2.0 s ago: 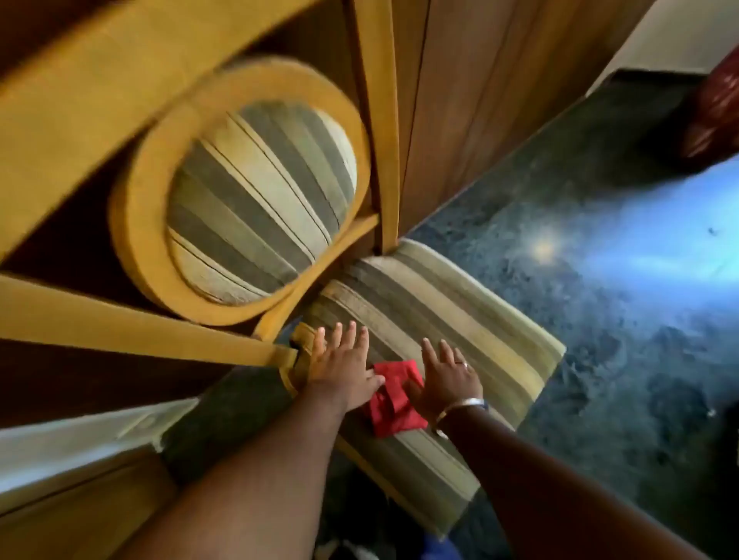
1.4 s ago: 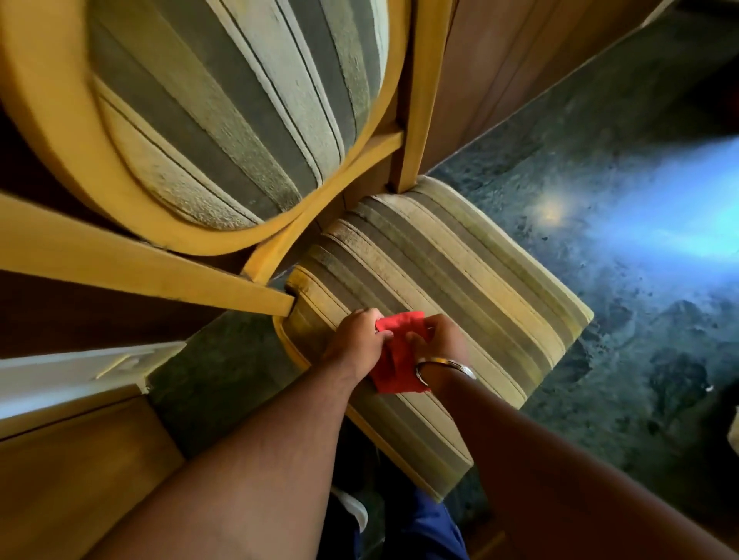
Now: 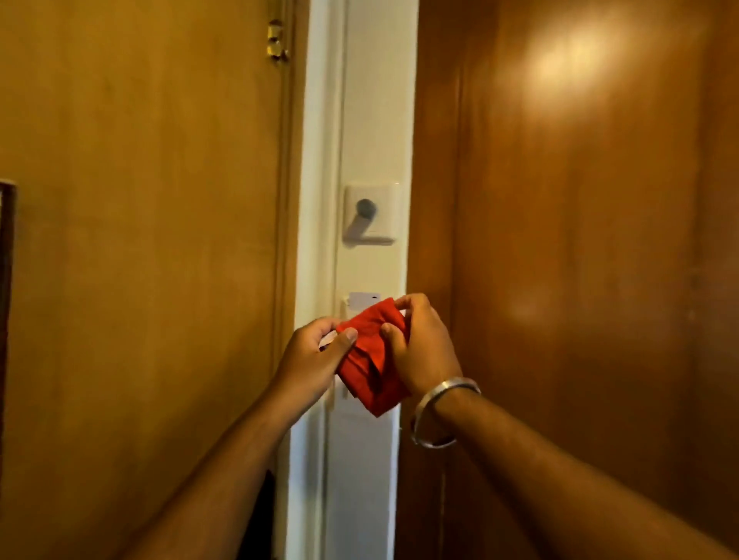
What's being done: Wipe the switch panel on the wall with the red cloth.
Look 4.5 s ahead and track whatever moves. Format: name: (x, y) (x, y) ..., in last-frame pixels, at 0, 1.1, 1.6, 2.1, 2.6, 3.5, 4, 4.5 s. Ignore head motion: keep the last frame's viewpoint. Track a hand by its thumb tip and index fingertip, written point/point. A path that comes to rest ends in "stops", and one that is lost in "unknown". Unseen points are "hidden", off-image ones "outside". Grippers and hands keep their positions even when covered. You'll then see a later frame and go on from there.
red cloth: (372, 356) (357, 337) (355, 348) (368, 340) (379, 346) (368, 343) (351, 343) (346, 347)
left hand: (356, 329)/(358, 328) (339, 336)/(343, 323) (354, 345)/(333, 309) (352, 343)/(332, 313) (352, 343)/(334, 312) (354, 343)/(334, 313) (358, 346)/(334, 315) (352, 346)/(335, 315)
right hand: (385, 323)/(390, 306) (362, 377)/(372, 319) (369, 392)/(354, 326) (385, 371)/(381, 326) (404, 375)/(387, 327) (387, 379)/(369, 324) (370, 382)/(351, 329) (368, 378)/(345, 340)

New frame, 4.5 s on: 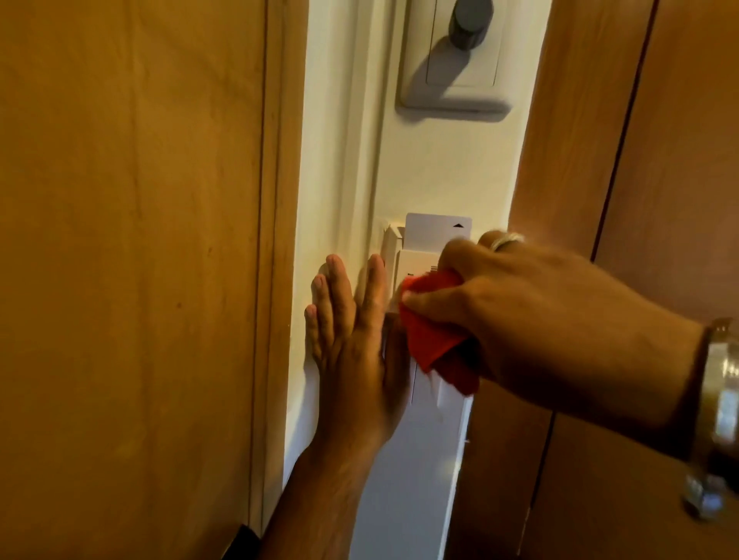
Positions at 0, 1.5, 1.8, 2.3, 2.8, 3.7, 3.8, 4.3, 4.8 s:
red cloth: (436, 330) (423, 312) (420, 319) (451, 308) (430, 351) (497, 319) (503, 337) (482, 316) (435, 277)
right hand: (456, 382)/(403, 305) (429, 347)/(389, 289) (433, 353)/(389, 288) (469, 353)/(418, 279) (451, 400)/(397, 321) (532, 387)/(476, 283) (550, 401)/(483, 297) (525, 385)/(467, 280) (466, 334)/(414, 251)

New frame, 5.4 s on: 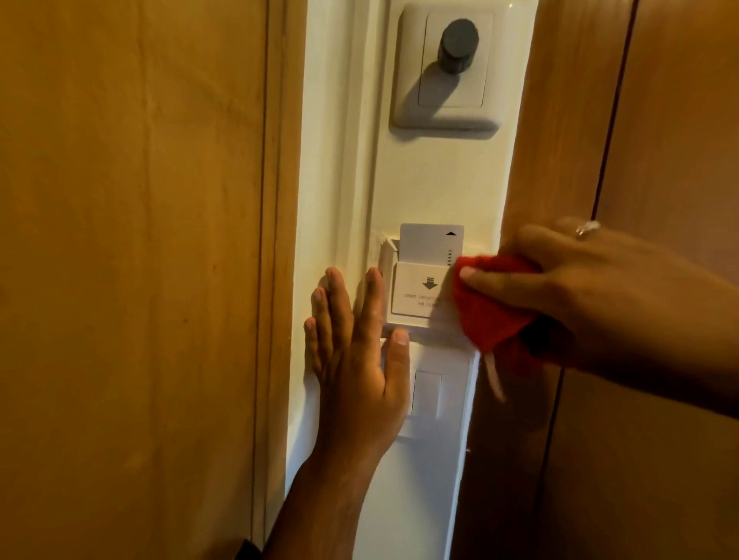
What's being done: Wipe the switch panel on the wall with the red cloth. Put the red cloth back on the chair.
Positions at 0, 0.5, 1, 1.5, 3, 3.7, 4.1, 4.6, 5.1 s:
red cloth: (491, 307) (496, 314) (485, 330) (439, 333) (445, 316) outside hidden hidden hidden
left hand: (401, 323)/(371, 269) (401, 323)/(368, 269) (399, 325)/(368, 269) (407, 329)/(368, 267) (416, 331)/(373, 271) outside/(730, 380) unknown
right hand: (535, 370)/(466, 275) (526, 376)/(475, 277) (516, 386)/(455, 295) (451, 371)/(407, 311) (470, 359)/(421, 279) outside/(702, 273) unknown

